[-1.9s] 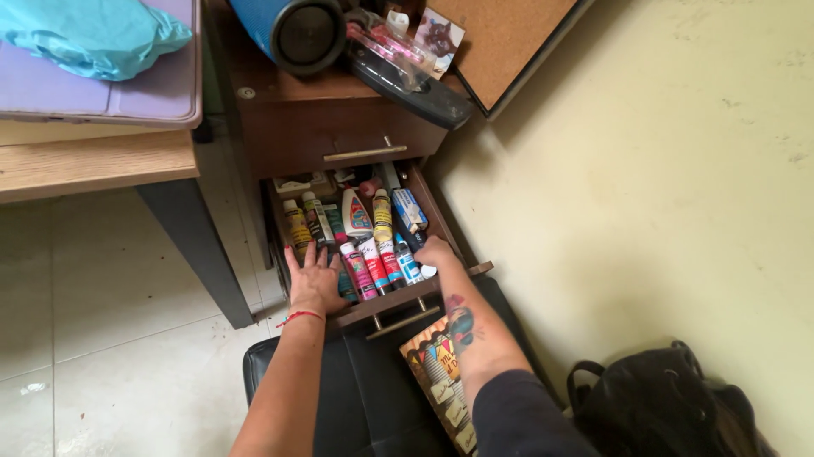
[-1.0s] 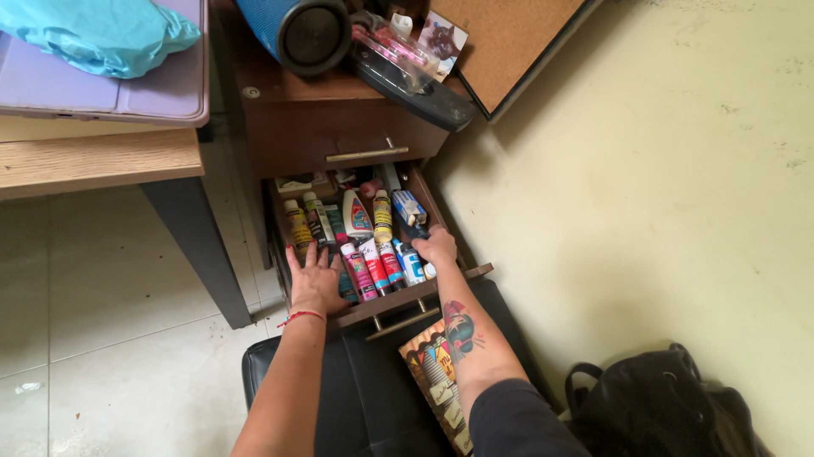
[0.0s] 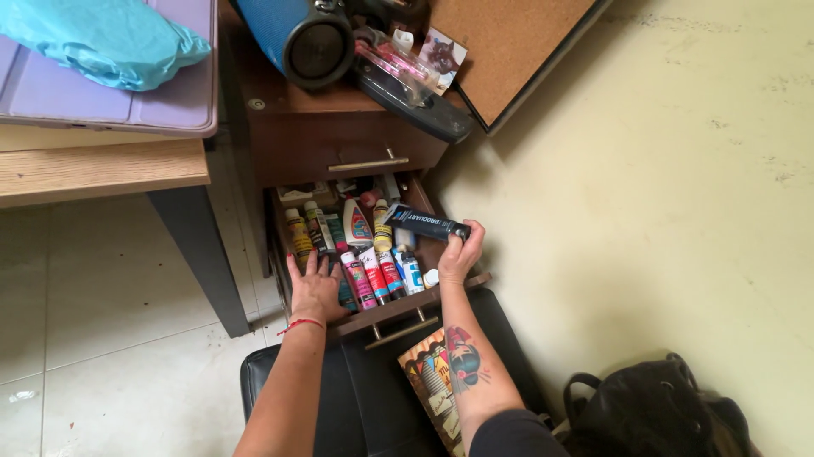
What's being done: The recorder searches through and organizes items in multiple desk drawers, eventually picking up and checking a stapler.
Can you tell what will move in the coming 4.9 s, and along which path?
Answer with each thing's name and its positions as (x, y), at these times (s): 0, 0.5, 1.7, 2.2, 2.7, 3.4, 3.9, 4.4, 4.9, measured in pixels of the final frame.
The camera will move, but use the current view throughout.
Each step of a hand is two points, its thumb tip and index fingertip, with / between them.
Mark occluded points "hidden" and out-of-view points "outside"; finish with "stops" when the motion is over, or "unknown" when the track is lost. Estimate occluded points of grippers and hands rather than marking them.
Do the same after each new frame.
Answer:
black paint tube: (426, 223) (416, 204) (414, 212) (415, 214) (413, 216) (413, 227) stops
blue and white box of staples: (404, 236) (404, 236) (404, 236) (404, 236) (404, 236) (400, 210) (393, 209) (466, 260) hidden
left hand: (347, 313)/(336, 262) (346, 312)/(335, 261) (347, 312)/(335, 261) (347, 313)/(337, 262) (346, 311)/(336, 260) (344, 313)/(334, 262) (343, 312)/(333, 260) (344, 312)/(332, 260) (379, 223)/(378, 210)
right hand: (454, 234)/(464, 221) (440, 231)/(451, 220) (414, 258)/(411, 230) (417, 253)/(411, 235) (414, 245)/(412, 217) (394, 251)/(404, 224) (386, 240)/(401, 220) (424, 244)/(434, 224) (421, 264)/(440, 237)

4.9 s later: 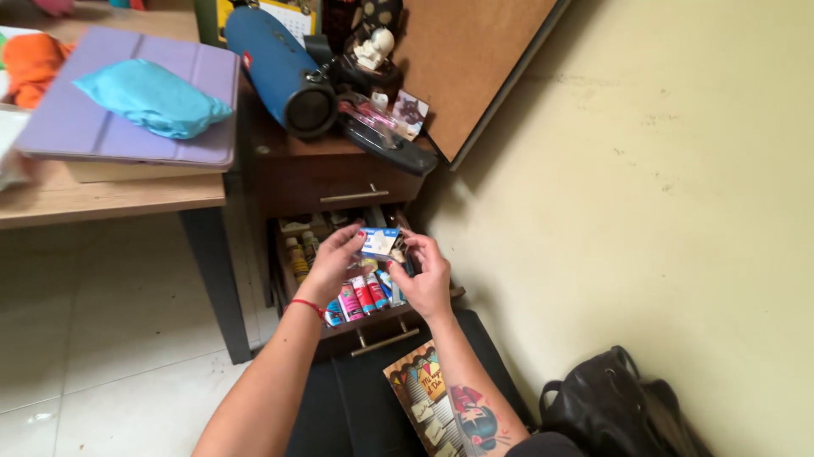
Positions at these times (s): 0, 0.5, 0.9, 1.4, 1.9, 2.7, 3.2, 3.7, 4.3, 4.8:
blue and white box of staples: (380, 242) (372, 229) (371, 235) (364, 246) (361, 256) (363, 259) (368, 264) (254, 215) (155, 143) (162, 127)
strip of metal staples: hidden hidden hidden hidden hidden (428, 248) (426, 253) (326, 205) (208, 127) (220, 121)
left hand: (362, 235)/(362, 227) (352, 231)/(340, 209) (372, 258)/(347, 210) (366, 276)/(335, 222) (362, 286)/(333, 234) (373, 289)/(341, 245) (378, 293)/(348, 248) (271, 243)/(220, 206) (171, 164)/(112, 123) (135, 140)/(136, 108)
right hand: (393, 262)/(407, 240) (404, 248)/(415, 227) (430, 243)/(417, 234) (412, 262)/(407, 247) (405, 267)/(402, 255) (448, 258)/(447, 247) (434, 269)/(440, 256) (333, 217)/(329, 197) (211, 133)/(204, 124) (230, 125)/(231, 117)

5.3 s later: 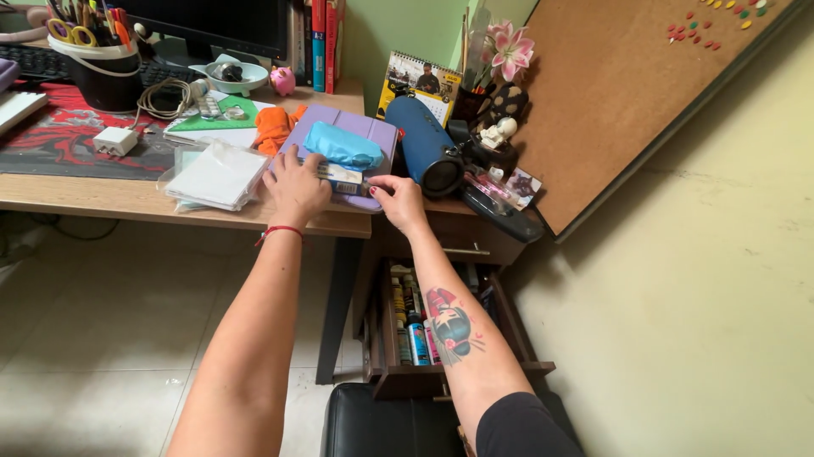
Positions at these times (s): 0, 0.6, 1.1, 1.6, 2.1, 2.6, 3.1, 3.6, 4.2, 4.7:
blue and white box of staples: (334, 179) (332, 178) (311, 180) stops
gray and black stapler: hidden hidden hidden (473, 285) (473, 285) (471, 289) (474, 288) (489, 306) (497, 324) (517, 310)
left hand: (318, 182)/(322, 160) (341, 195)/(317, 152) (406, 249)/(412, 228) (460, 353)/(443, 320) (449, 355)/(448, 314) (445, 352)/(448, 315) (445, 354)/(449, 319) (445, 343)/(443, 325) (447, 343)/(445, 333) (501, 311)/(496, 275)
right hand: (372, 189)/(370, 178) (374, 189)/(374, 174) (411, 232)/(411, 218) (485, 320)/(477, 315) (467, 312)/(466, 298) (464, 300)/(471, 288) (471, 298)/(480, 283) (504, 312)/(508, 307) (536, 331)/(535, 324) (542, 322)/(537, 305)

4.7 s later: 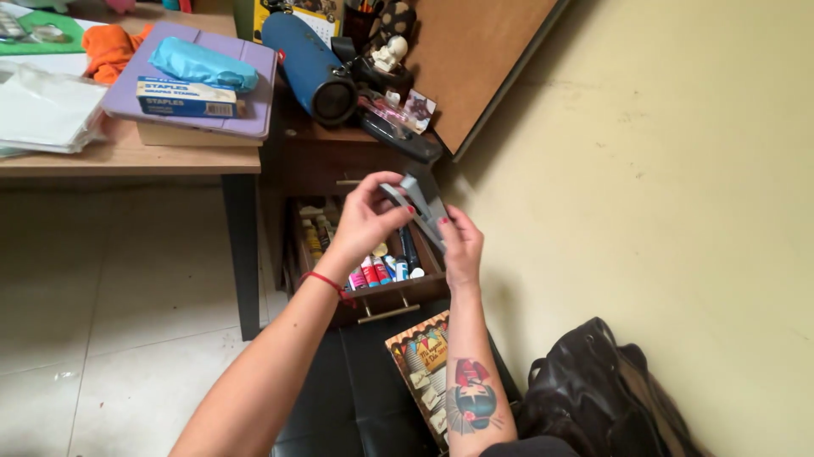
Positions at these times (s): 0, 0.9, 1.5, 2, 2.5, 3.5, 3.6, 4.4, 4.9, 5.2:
gray and black stapler: (422, 207) (436, 230) (445, 236) (458, 248) (472, 248) (292, 141) (247, 116) (219, 69) stops
strip of metal staples: hidden hidden hidden hidden hidden hidden hidden hidden (267, 113) (286, 89)
left hand: (409, 211)/(402, 180) (438, 214)/(441, 207) (439, 225)/(428, 198) (450, 262)/(421, 223) (473, 262)/(451, 221) (288, 166)/(267, 136) (240, 137)/(219, 107) (214, 84)/(201, 52) stops
right hand: (448, 222)/(443, 208) (451, 218)/(435, 209) (466, 229)/(473, 219) (510, 246)/(505, 227) (507, 249)/(502, 231) (336, 147)/(324, 121) (305, 135)/(302, 113) (249, 117)/(246, 108) (264, 116)/(262, 110) (286, 98)/(284, 93)

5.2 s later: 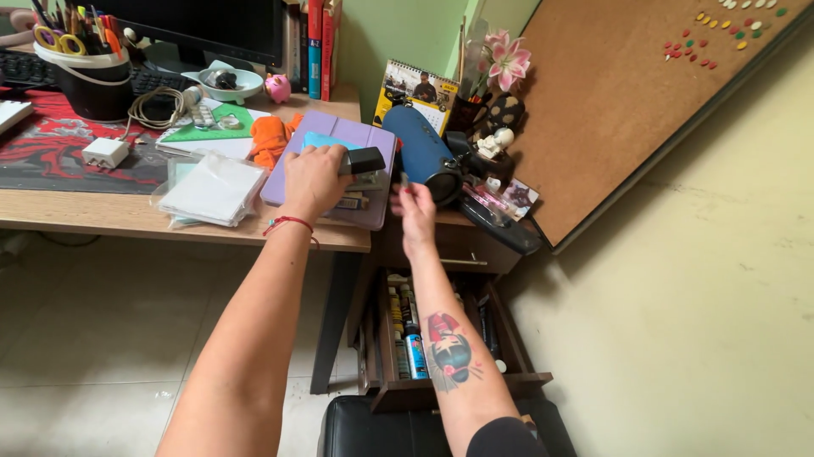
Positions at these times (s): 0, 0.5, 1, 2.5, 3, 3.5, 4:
gray and black stapler: (360, 169) (357, 160) (425, 190) (538, 312) (534, 323) (518, 328) (520, 331)
strip of metal staples: (404, 180) hidden hidden (628, 299) (602, 320) (575, 344) (570, 341)
left hand: (351, 178)/(342, 156) (360, 153)/(345, 130) (422, 190)/(407, 155) (532, 293)/(530, 275) (533, 300)/(544, 267) (529, 278)/(508, 270) (528, 283)/(514, 268)
right hand: (403, 189)/(402, 183) (398, 180)/(396, 176) (486, 179)/(479, 179) (638, 317)/(647, 314) (589, 350)/(591, 346) (587, 359)/(586, 353) (581, 358)/(580, 349)

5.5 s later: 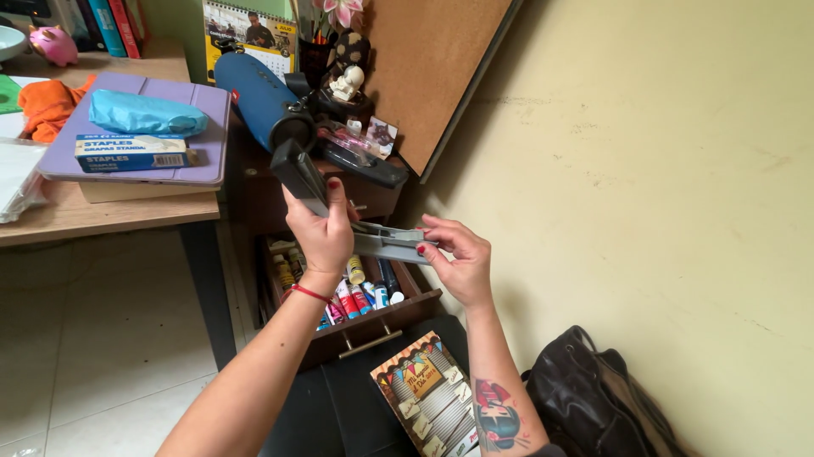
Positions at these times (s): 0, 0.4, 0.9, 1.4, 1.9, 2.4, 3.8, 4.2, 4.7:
gray and black stapler: (355, 228) (355, 230) (355, 230) (353, 231) (348, 230) (342, 228) (361, 226) (401, 236) (405, 229)
left hand: (337, 178)/(321, 169) (337, 178)/(322, 172) (339, 177)/(321, 169) (335, 177)/(319, 168) (324, 180)/(314, 170) (302, 170)/(304, 165) (359, 193)/(349, 177) (416, 248)/(400, 204) (384, 245)/(406, 191)
right hand: (421, 244)/(424, 235) (418, 245)/(427, 233) (417, 243)/(418, 236) (416, 245)/(413, 237) (410, 252)/(417, 244) (409, 257)/(410, 246) (406, 256)/(435, 243) (408, 255)/(444, 230) (410, 242)/(445, 212)

